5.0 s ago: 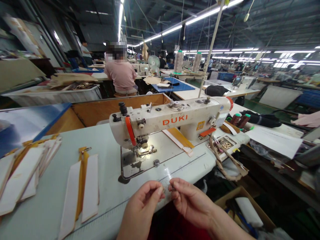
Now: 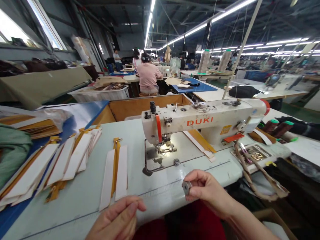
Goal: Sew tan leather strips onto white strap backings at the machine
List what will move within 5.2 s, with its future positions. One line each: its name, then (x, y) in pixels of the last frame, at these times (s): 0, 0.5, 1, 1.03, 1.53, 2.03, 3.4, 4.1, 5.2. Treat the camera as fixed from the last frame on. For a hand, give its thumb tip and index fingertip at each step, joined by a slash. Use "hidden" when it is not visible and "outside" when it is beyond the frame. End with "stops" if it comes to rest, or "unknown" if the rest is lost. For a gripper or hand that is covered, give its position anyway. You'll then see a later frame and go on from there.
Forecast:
silver metal bobbin: (186, 188) (207, 171) (174, 205) (173, 206) (170, 205) (175, 189) (181, 187) (174, 197) (181, 199)
right hand: (190, 196)/(186, 184) (210, 175)/(207, 169) (175, 217)/(171, 202) (174, 217)/(170, 203) (172, 215)/(166, 199) (177, 187)/(170, 182) (181, 186)/(178, 181) (175, 200)/(168, 191) (185, 191)/(174, 198)

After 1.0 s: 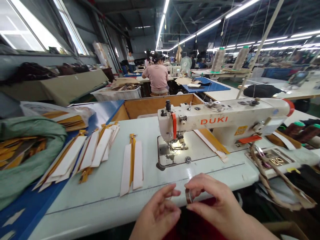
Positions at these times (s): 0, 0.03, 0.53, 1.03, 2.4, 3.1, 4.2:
silver metal bobbin: (189, 196) (188, 197) (184, 195) (188, 182) (194, 181) (188, 190) (194, 192)
right hand: (189, 206)/(186, 192) (188, 207)/(185, 194) (187, 204)/(181, 189) (191, 180)/(183, 176) (194, 180)/(191, 176) (189, 192)/(182, 184) (198, 185)/(187, 191)

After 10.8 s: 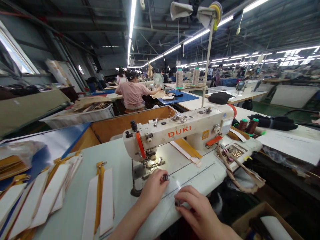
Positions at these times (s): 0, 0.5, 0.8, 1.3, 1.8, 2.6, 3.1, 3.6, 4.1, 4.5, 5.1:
silver metal bobbin: (178, 203) (174, 197) (176, 197) (177, 197) (177, 197) (179, 196) (177, 196) (179, 192) (180, 183) (179, 190) (176, 198)
metal bobbin case: (165, 178) (168, 192) (170, 196) (172, 198) (172, 198) (172, 196) (173, 197) (175, 192) (178, 183) (177, 190) (174, 198)
left hand: (166, 182)/(169, 177) (174, 200)/(170, 188) (175, 205)/(172, 192) (177, 208)/(173, 193) (176, 208)/(171, 194) (176, 205)/(171, 191) (177, 206)/(173, 192) (174, 198)/(171, 186) (170, 195)/(174, 199) (158, 183)/(162, 184) (160, 180)/(158, 181)
right hand: (180, 208)/(174, 202) (176, 204)/(172, 197) (175, 202)/(170, 195) (176, 205)/(174, 195) (179, 206)/(175, 194) (177, 203)/(173, 195) (182, 191)/(175, 188) (177, 192)/(177, 190) (179, 185)/(178, 183) (176, 191)/(175, 189) (172, 200)/(174, 197)

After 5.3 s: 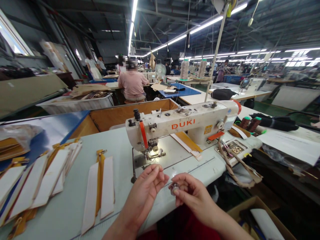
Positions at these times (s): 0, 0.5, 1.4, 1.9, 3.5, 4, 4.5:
silver metal bobbin: (174, 189) (174, 191) (177, 186) (175, 191) (185, 166) stops
metal bobbin case: (174, 189) (173, 191) (176, 186) (173, 190) (185, 167) stops
small metal thread snips: hidden hidden hidden hidden (224, 142) (227, 142) (232, 143)
left hand: (162, 168)/(160, 170) (160, 167)/(158, 172) (154, 176)/(157, 182) (170, 192)/(168, 189) unknown
right hand: (173, 192)/(171, 184) (174, 193)/(170, 189) (181, 180)/(177, 181) (175, 186)/(175, 186) (223, 143)/(225, 144) (225, 145)/(227, 143) (226, 145)/(229, 151)

